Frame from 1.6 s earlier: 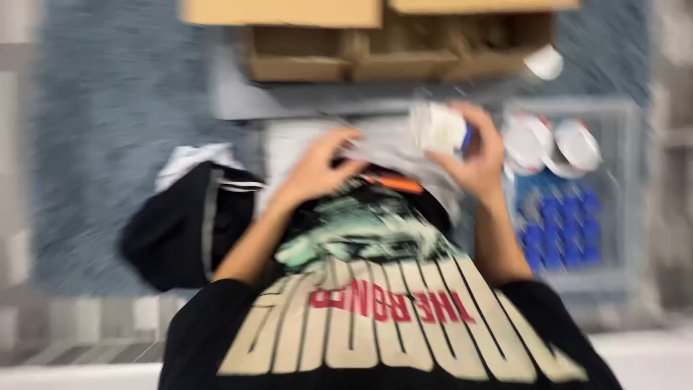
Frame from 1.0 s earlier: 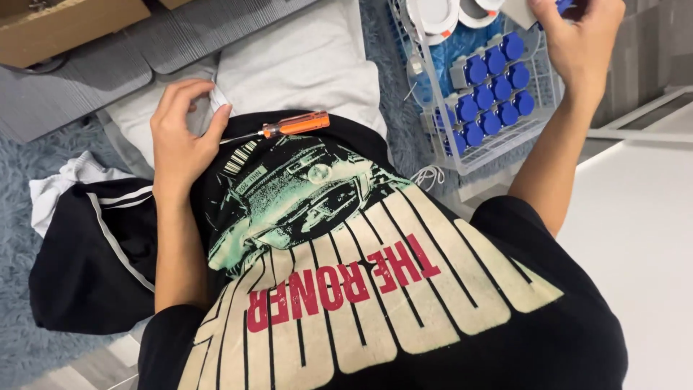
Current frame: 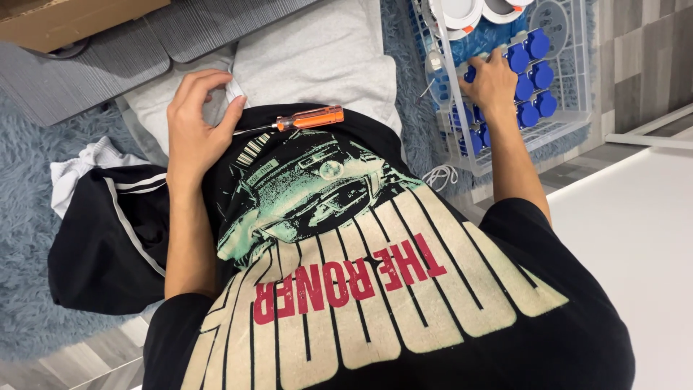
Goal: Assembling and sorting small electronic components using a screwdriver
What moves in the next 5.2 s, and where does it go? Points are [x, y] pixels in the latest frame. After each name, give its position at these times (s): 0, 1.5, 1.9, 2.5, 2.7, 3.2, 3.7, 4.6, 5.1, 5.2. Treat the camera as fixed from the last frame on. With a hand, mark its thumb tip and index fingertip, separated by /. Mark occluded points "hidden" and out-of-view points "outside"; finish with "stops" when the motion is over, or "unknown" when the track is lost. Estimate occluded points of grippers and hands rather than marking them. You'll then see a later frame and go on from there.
assembled white socket with blue lid: [469, 75] [448, 134] stops
blue-lidded socket insert: hidden hidden outside outside [119, 69] [170, 71] [172, 70] [176, 65] [168, 66] [167, 68]
right hand: [460, 77]/[472, 59] [455, 61]/[471, 38] outside outside outside outside outside outside outside outside

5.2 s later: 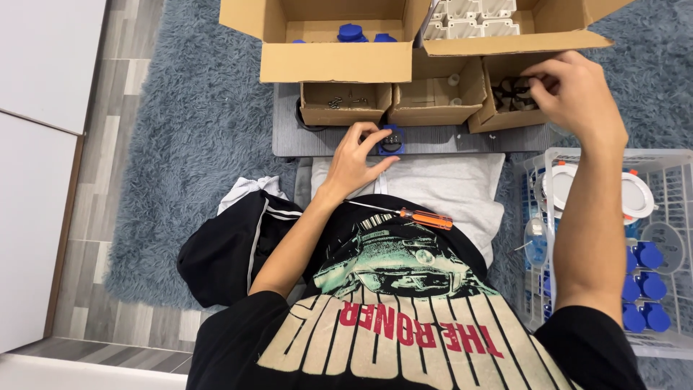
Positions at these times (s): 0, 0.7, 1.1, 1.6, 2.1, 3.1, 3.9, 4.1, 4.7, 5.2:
black rubber gasket: [522, 87] [427, 145] [411, 159] [405, 154] [394, 144] stops
left hand: [396, 158]/[389, 131] [409, 156]/[411, 134] [395, 161]/[402, 158] [389, 159]/[394, 159] [382, 148]/[385, 148] [383, 149]/[386, 151] [383, 152]/[383, 154] [386, 155]/[383, 155] [395, 160]/[378, 128] [396, 158]/[377, 127]
right hand: [538, 84]/[531, 74] [448, 142]/[442, 136] [425, 159]/[422, 157] [415, 163]/[414, 159] [406, 148]/[404, 146] [403, 147]/[401, 146] [405, 150]/[403, 150] stops

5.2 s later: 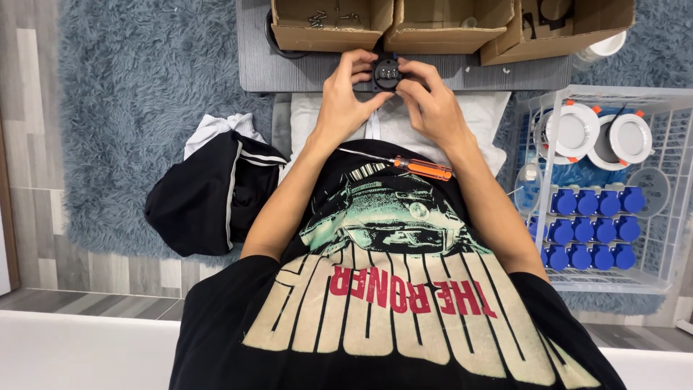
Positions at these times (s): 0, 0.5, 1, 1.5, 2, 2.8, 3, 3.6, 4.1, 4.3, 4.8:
blue-lidded socket insert: [387, 74] [387, 77] [396, 88] [401, 96] [403, 99] [400, 108] [403, 105] [397, 107] [386, 107] stops
black rubber gasket: [387, 75] [387, 77] [396, 91] [401, 98] [402, 101] [399, 111] [402, 108] [397, 110] [387, 109] stops
left hand: [390, 98]/[369, 57] [391, 98]/[370, 61] [396, 112]/[379, 68] [401, 119]/[381, 72] [404, 121]/[396, 83] [384, 103]/[388, 87] [400, 138]/[392, 87] [400, 135]/[389, 88] [384, 140]/[369, 93] stops
right hand: [402, 93]/[400, 89] [400, 92]/[399, 94] [415, 85]/[416, 73] [419, 91]/[423, 83] [421, 87]/[424, 85] [417, 95]/[417, 92] [419, 91]/[423, 86] [418, 94]/[423, 85] outside outside outside

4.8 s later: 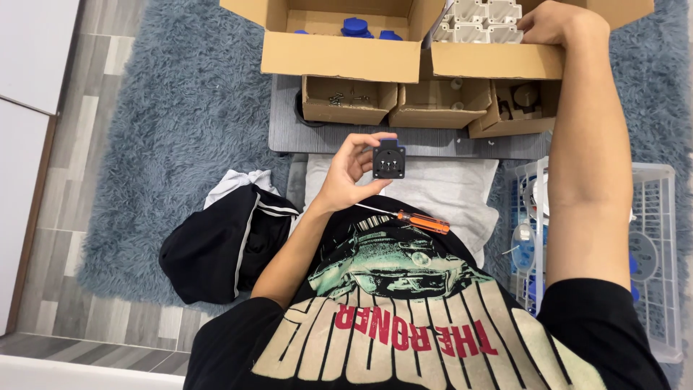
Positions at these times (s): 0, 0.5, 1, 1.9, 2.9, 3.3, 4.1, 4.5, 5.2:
blue-lidded socket insert: [389, 159] [379, 160] [370, 151] [348, 143] [390, 170] [388, 165] [413, 159] [380, 170] [366, 157]
black rubber gasket: [389, 163] [380, 162] [371, 151] hidden hidden hidden hidden hidden hidden
white socket housing: [506, 35] [511, 38] [479, 80] [400, 183] [396, 121] [398, 121] [439, 123] [393, 134] [372, 147]
left hand: [385, 187]/[375, 149] [382, 187]/[367, 139] [380, 173]/[360, 127] [355, 165]/[334, 117] [387, 167]/[388, 137] [386, 160]/[387, 132] [432, 160]/[423, 129] [397, 177]/[389, 134] [391, 164]/[377, 129]

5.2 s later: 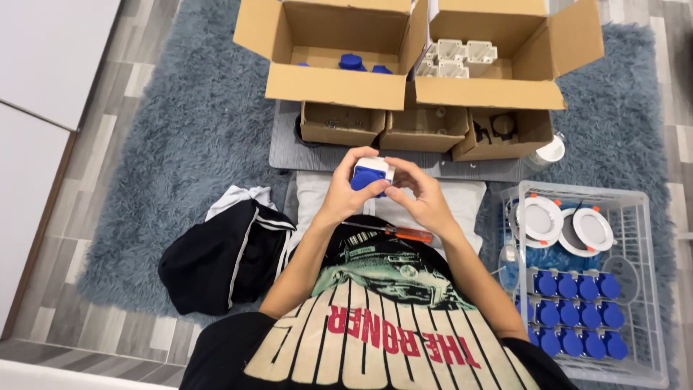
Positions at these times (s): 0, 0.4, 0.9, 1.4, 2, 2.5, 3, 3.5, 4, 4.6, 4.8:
blue-lidded socket insert: [368, 179] [360, 172] [361, 173] [362, 172] [361, 172] [360, 172] [359, 172] [361, 174] [361, 174] [374, 183] [381, 189]
small white cable gland: hidden hidden hidden hidden [424, 128] [391, 170] [388, 173] [388, 173] [386, 175] [395, 182] hidden
left hand: [390, 186]/[378, 154] [376, 167]/[371, 152] [377, 169]/[373, 156] [378, 168]/[373, 154] [376, 166]/[372, 153] [373, 165]/[370, 152] [374, 167]/[369, 152] [377, 170]/[370, 154] [379, 172]/[372, 154] [396, 189]/[382, 161] [402, 196]/[387, 164]
right hand: [385, 190]/[386, 159] [413, 147]/[409, 131] [402, 121]/[415, 133] [392, 119]/[409, 123] [425, 134]/[417, 120] [389, 177]/[390, 163] [390, 178]/[390, 171] [389, 178]/[390, 170] [389, 181]/[389, 172] [392, 180]/[392, 174] [398, 175]/[393, 180]

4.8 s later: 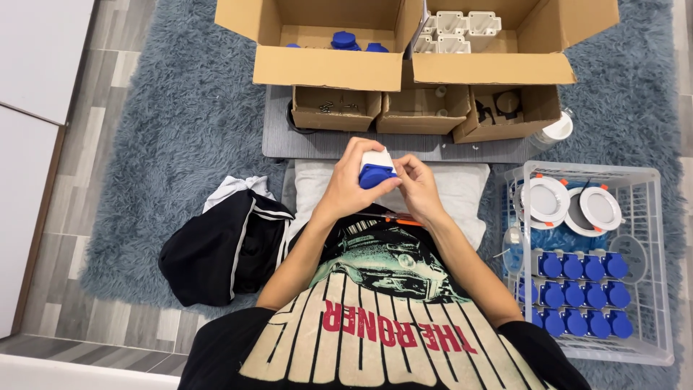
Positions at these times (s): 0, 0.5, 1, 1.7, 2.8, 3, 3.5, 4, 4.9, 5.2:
blue-lidded socket insert: [377, 177] [388, 189] [391, 199] [357, 146] [360, 142] stops
white socket housing: [377, 161] [387, 173] [393, 182] [359, 154] [356, 153] [357, 154] stops
orange-handled screwdriver: [397, 219] [397, 219] [397, 219] [368, 214] [424, 163] [425, 109] [373, 101] [393, 101] [435, 120] [440, 121]
small metal screw: hidden hidden hidden hidden hidden hidden hidden [340, 110] [333, 135] [335, 137]
left hand: [398, 184]/[382, 150] [404, 197]/[398, 163] [404, 210]/[409, 178] [372, 167]/[356, 129] [372, 161]/[352, 133] [374, 161]/[354, 135] [375, 162]/[351, 129] [363, 154]/[343, 126] [337, 144]/[338, 129] [337, 145]/[337, 131]
right hand: [395, 162]/[391, 166] [400, 158]/[383, 166] [399, 167]/[388, 174] [366, 219]/[364, 212] [445, 161]/[463, 131] [452, 112]/[480, 92] [384, 105]/[396, 80] [407, 102]/[420, 77] [465, 117]/[491, 94] [470, 118]/[496, 95]

